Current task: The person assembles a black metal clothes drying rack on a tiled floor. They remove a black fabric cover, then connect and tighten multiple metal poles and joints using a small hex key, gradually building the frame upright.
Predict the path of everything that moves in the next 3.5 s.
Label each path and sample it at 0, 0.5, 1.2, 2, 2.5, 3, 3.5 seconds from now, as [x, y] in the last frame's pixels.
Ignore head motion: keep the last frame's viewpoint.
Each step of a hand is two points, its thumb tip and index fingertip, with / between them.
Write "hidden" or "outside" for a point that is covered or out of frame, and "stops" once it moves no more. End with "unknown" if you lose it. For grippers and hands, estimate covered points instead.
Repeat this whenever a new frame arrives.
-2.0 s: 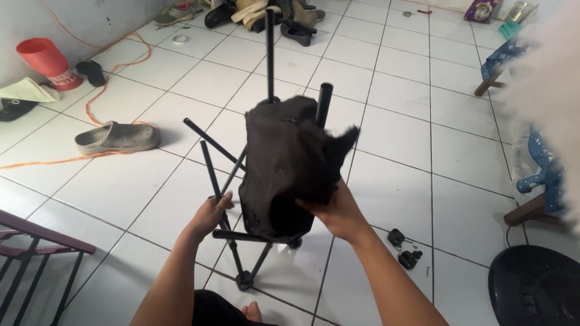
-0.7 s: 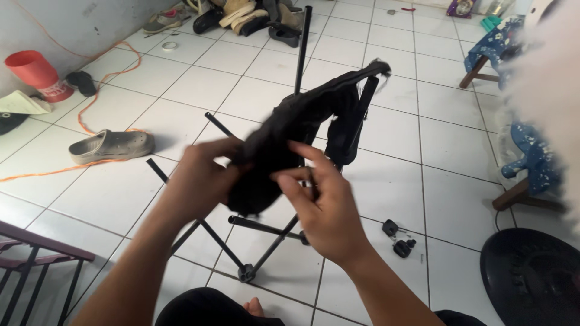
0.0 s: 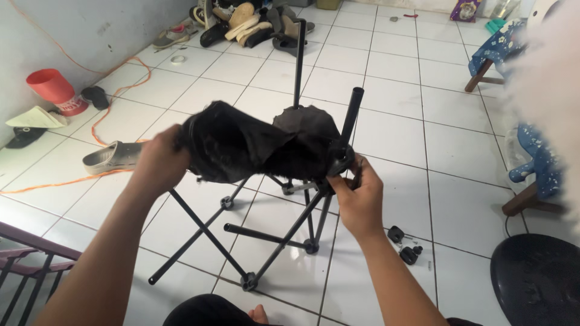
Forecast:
black fabric cover: [263, 147] [306, 165] [290, 179] [237, 163] [219, 178] [224, 179] [220, 173]
black metal folding frame: [295, 231] [291, 231] [324, 201] [309, 199] [310, 211] stops
small dark screwdriver: [356, 177] [359, 174] [379, 165] hidden hidden hidden hidden
left hand: [187, 147]/[188, 139] [327, 197]/[318, 120] [312, 64]/[326, 32] [186, 106]/[177, 86] [311, 138]/[304, 118] [316, 135]/[302, 130] [315, 116]/[307, 106]
right hand: [329, 168]/[334, 154] [345, 145]/[345, 129] [352, 153]/[340, 145] [329, 191]/[329, 187] [323, 220]/[321, 213] [317, 228]/[316, 221] [316, 227]/[317, 218]

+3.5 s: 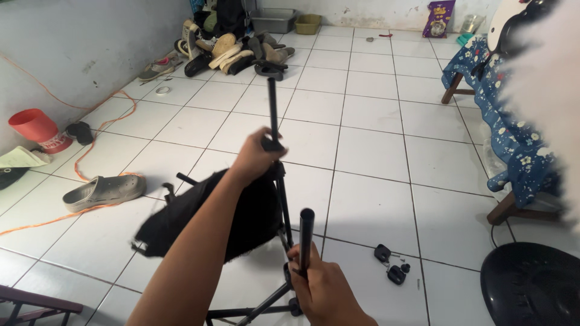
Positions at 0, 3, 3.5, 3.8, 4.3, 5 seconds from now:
black fabric cover: [195, 213] hidden [419, 103] [433, 191] [361, 276] [378, 278]
right hand: [292, 263]/[293, 253] [371, 217]/[366, 187] [426, 113]/[384, 107] [400, 199]/[399, 184] [389, 293]/[367, 283] [370, 294]/[374, 303]

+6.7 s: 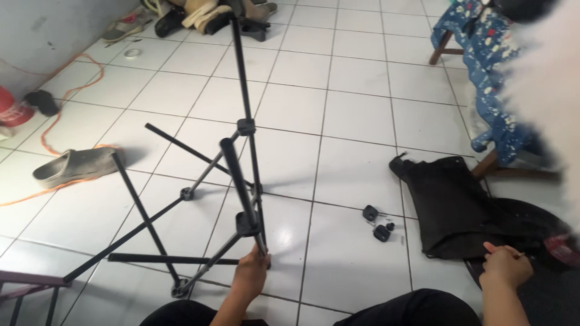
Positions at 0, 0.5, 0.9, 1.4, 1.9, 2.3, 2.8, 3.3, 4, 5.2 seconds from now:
black metal folding frame: [254, 195] [258, 199] [252, 191] [254, 188] [262, 205] [266, 200] [264, 199] [267, 185] [267, 166] [261, 163]
small dark screwdriver: hidden [350, 257] [306, 209] [319, 246] [327, 268] [319, 251] [316, 249] [311, 232] [298, 204] [294, 203]
left hand: [267, 258]/[263, 248] [283, 259]/[279, 258] [283, 248]/[278, 244] [293, 214]/[276, 183] [296, 248]/[287, 220] [300, 239]/[289, 206] [300, 238]/[291, 209] [293, 221]/[288, 196] [287, 196]/[283, 172] [283, 197]/[280, 172]
right hand: [501, 246]/[498, 244] [337, 253]/[338, 232] [283, 211]/[292, 192] [313, 245]/[311, 230] [325, 283]/[321, 269] [323, 262]/[312, 255] [311, 253]/[303, 247] [306, 235]/[301, 232] [297, 209]/[293, 204] [294, 206]/[287, 204]

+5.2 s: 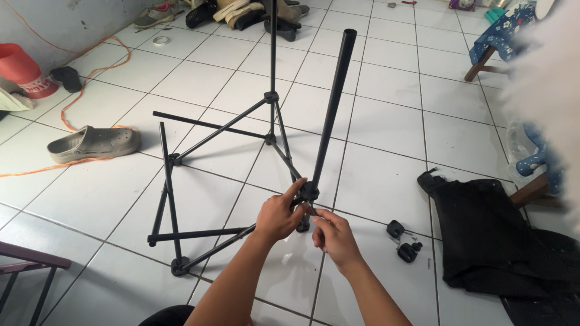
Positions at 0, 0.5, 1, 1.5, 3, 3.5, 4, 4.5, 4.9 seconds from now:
small dark screwdriver: [315, 214] [318, 222] [316, 217] [320, 230] [324, 235] [321, 227] [326, 234] [320, 224] [317, 218]
left hand: [304, 207]/[303, 179] [300, 204]/[305, 182] [299, 204]/[306, 187] [306, 205]/[309, 191] [305, 209]/[306, 191] stops
right hand: [315, 218]/[307, 215] [321, 215]/[306, 217] [316, 218]/[307, 225] [321, 222]/[307, 228] [322, 225]/[312, 234] [315, 232]/[311, 226] [328, 226]/[318, 234] [317, 227]/[320, 231] [320, 221]/[312, 226]

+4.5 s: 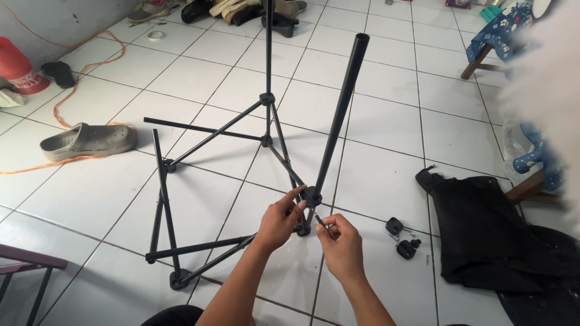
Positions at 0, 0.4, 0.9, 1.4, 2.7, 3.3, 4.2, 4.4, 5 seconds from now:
black metal folding frame: [289, 168] [288, 166] [287, 166] [288, 166] [287, 163] [285, 161] [285, 160] [284, 160] [298, 161]
small dark screwdriver: [321, 222] [318, 216] [321, 224] [320, 216] [320, 216] [322, 216] [322, 214] [320, 213] [325, 210]
left hand: [304, 204]/[305, 188] [304, 201]/[304, 185] [305, 198]/[305, 184] [305, 197]/[306, 183] [305, 196]/[305, 182] [304, 195]/[304, 180] [304, 194]/[303, 180] [304, 194]/[303, 179] [310, 193]/[310, 178]
right hand: [318, 225]/[321, 229] [321, 219]/[313, 224] [321, 215]/[312, 222] [317, 217]/[317, 222] [315, 216]/[315, 225] [316, 216]/[318, 220] [318, 215]/[319, 217] [316, 214]/[317, 219] [325, 213]/[325, 217]

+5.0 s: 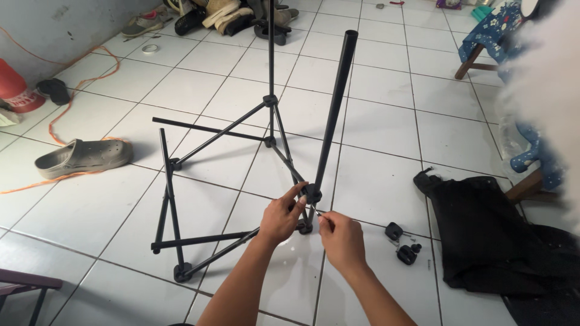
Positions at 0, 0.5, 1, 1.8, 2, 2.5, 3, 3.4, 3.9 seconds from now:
small dark screwdriver: [321, 216] [327, 235] [324, 219] [330, 221] [328, 213] [331, 214] [331, 210] [334, 220] [374, 243]
left hand: [305, 199]/[305, 184] [309, 201]/[309, 186] [310, 200]/[309, 186] [309, 199]/[308, 185] [309, 200]/[308, 185] [309, 198]/[308, 183] [307, 200]/[306, 185] [308, 201]/[306, 185] [318, 209]/[309, 187]
right hand: [321, 218]/[321, 223] [325, 222]/[312, 224] [316, 218]/[311, 221] [316, 205]/[313, 218] [315, 208]/[319, 219] [318, 204]/[315, 217] [313, 210]/[316, 219] [316, 217]/[320, 222] [365, 248]/[370, 250]

